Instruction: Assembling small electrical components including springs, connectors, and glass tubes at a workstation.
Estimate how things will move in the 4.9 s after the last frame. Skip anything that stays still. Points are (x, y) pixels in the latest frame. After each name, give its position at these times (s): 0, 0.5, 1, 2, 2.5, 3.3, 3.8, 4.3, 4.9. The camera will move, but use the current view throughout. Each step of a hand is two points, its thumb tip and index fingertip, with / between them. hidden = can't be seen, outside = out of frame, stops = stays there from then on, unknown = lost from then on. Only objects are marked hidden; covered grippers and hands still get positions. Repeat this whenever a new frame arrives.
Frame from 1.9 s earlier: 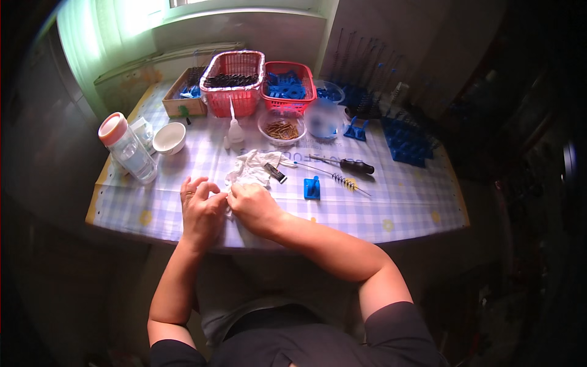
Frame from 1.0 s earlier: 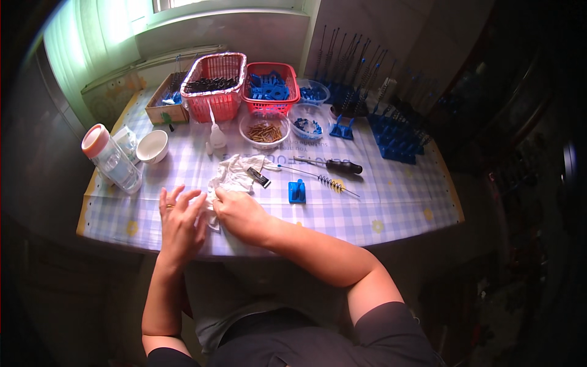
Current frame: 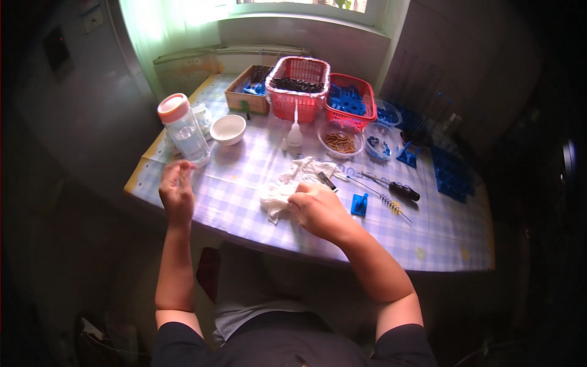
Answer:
clear glass water bottle: (188, 138) (185, 136) (264, 204) (278, 266) (281, 319) (276, 354) (282, 350) (310, 247) (294, 247)
pink bottle lid: (173, 106) (171, 110) (270, 180) (410, 219) (415, 222) (424, 220) (426, 226) (375, 258) (322, 237)
left hand: (196, 168)/(189, 163) (205, 129)/(155, 118) (280, 215)/(222, 151) (291, 258)/(233, 181) (271, 297)/(251, 273) outside/(234, 319) outside/(255, 319) (304, 278)/(307, 179) (302, 272)/(292, 192)
right hand: (294, 209)/(294, 205) (300, 212)/(306, 207) (262, 198)/(298, 152) (392, 247)/(410, 193) (396, 248)/(415, 195) (401, 245)/(427, 193) (401, 251)/(433, 202) (380, 260)/(355, 249) (337, 256)/(347, 214)

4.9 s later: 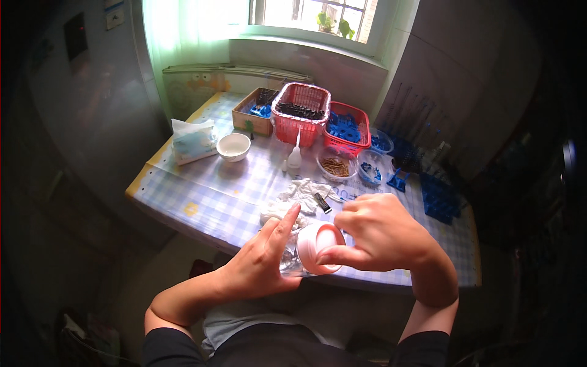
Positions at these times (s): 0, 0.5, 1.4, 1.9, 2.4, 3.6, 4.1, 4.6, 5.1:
clear glass water bottle: (293, 257) (259, 205) (192, 150) (199, 151) stops
pink bottle lid: (321, 248) (274, 184) (180, 121) (192, 120) stops
blue-tipped metal rod with black spring: (381, 220) (381, 220) (381, 220) (381, 220) (381, 220) (384, 215) (386, 201) (393, 173) (387, 179)
left hand: (299, 281)/(296, 207) (274, 222)/(239, 154) (207, 149)/(161, 129) (198, 169)/(152, 153) (357, 220)/(399, 186) (333, 179)/(345, 166) (322, 178)/(332, 168) (351, 216)/(350, 210) (344, 206)/(344, 204)
right hand: (334, 265)/(343, 229) (305, 243)/(301, 168) (359, 286)/(312, 234) (423, 225)/(405, 194) (401, 190)/(400, 189) (377, 227)/(379, 218) (386, 222)/(386, 216) (382, 197)/(383, 188) (375, 222)/(378, 219)

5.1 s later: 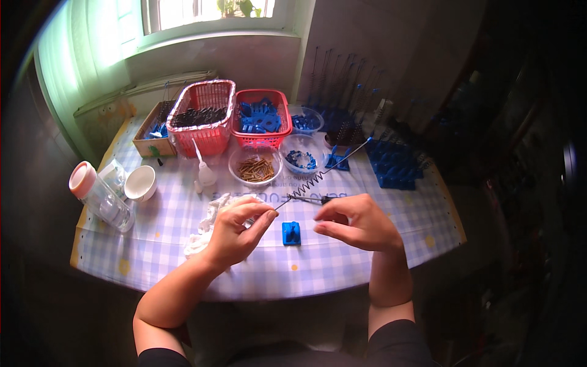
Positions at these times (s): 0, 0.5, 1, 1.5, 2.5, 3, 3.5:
blue-tipped metal rod with black spring: (308, 185) (371, 173) (394, 166) (387, 165) (381, 170) (376, 174) hidden
left hand: (274, 218)/(273, 215) (276, 197)/(275, 185) (296, 111)/(296, 113) (297, 120)/(297, 119) stops
right hand: (317, 230)/(320, 222) (306, 188)/(301, 184) (313, 188)/(315, 180) (321, 189)/(324, 179) stops

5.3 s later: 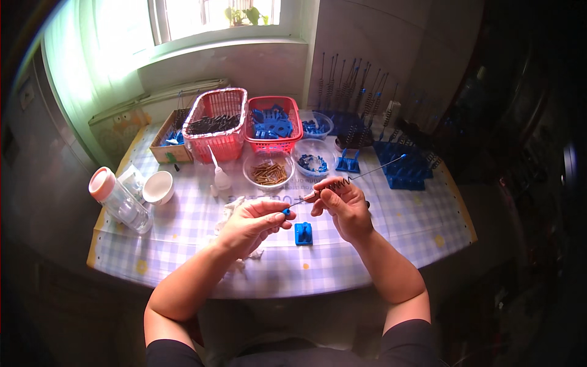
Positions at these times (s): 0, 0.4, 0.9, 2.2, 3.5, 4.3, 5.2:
blue-tipped metal rod with black spring: (336, 185) (334, 188) (335, 188) (327, 202) (328, 211) (339, 187) (335, 192)
left hand: (277, 213)/(285, 203) (279, 213)/(286, 206) (280, 211)/(288, 204) (272, 201)/(281, 206) (273, 200)/(280, 203) stops
right hand: (325, 192)/(317, 186) (321, 195)/(314, 189) (319, 196)/(313, 192) (307, 212)/(303, 202) (307, 217)/(308, 204) (323, 194)/(319, 187) (321, 200)/(315, 191)

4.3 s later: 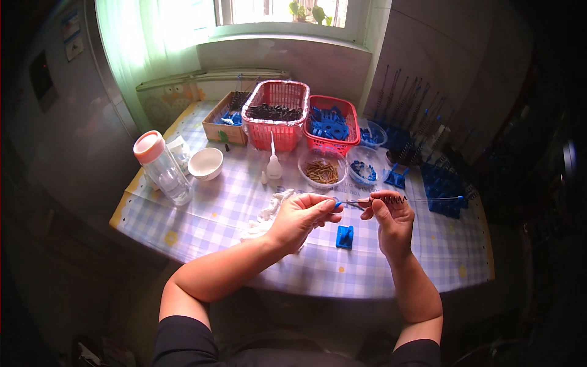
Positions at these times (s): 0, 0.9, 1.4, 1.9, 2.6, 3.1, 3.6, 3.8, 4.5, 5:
blue-tipped metal rod with black spring: (391, 199) (386, 203) (387, 201) (388, 201) (377, 208) (376, 200) (384, 199) stops
small blue plastic cone connector: (337, 204) (333, 209) (333, 208) (334, 208) (337, 212) (339, 207) (348, 206) stops
left hand: (329, 201)/(334, 201) (326, 203)/(330, 203) (326, 203)/(330, 202) (326, 203)/(332, 203) (328, 208)/(335, 204) (331, 211)/(337, 199) (314, 188)/(316, 207) (305, 179)/(312, 201) (270, 212)/(281, 211) (267, 222)/(276, 229)
right hand: (375, 202)/(372, 195) (372, 208)/(368, 198) (372, 205)/(368, 198) (372, 205)/(368, 198) (360, 213)/(357, 204) (366, 203)/(357, 197) (372, 203)/(364, 195) (375, 203)/(367, 195) stops

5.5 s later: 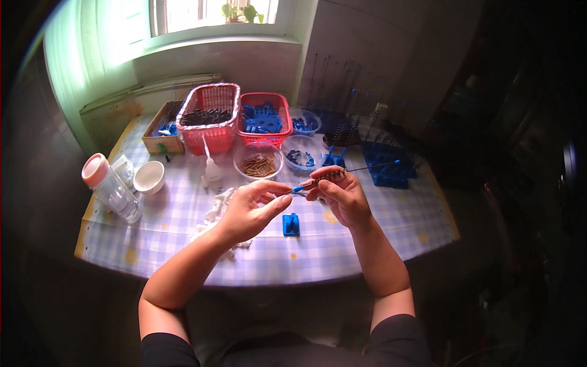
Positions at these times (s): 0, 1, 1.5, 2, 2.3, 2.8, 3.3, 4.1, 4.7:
blue-tipped metal rod with black spring: (332, 177) (337, 220) (332, 217) (331, 219) (332, 221) (333, 225) (340, 225) (336, 233) (337, 232)
small blue plastic cone connector: (298, 189) (304, 225) (300, 225) (300, 228) (301, 230) (304, 232) (308, 235) (305, 242) (306, 241)
left hand: (289, 201)/(289, 193) (296, 230)/(296, 227) (296, 235)/(295, 227) (296, 236)/(296, 227) (297, 238)/(295, 230) (298, 238)/(294, 238) (279, 213)/(274, 231) (299, 249)/(300, 244) (297, 237)/(301, 242)
right hand: (321, 183)/(312, 175) (326, 228)/(330, 216) (317, 224)/(315, 217) (310, 232)/(312, 219) (309, 233)/(308, 223) (308, 236)/(314, 234) (316, 238)/(322, 233) (315, 244)/(315, 239) (315, 245)/(316, 239)

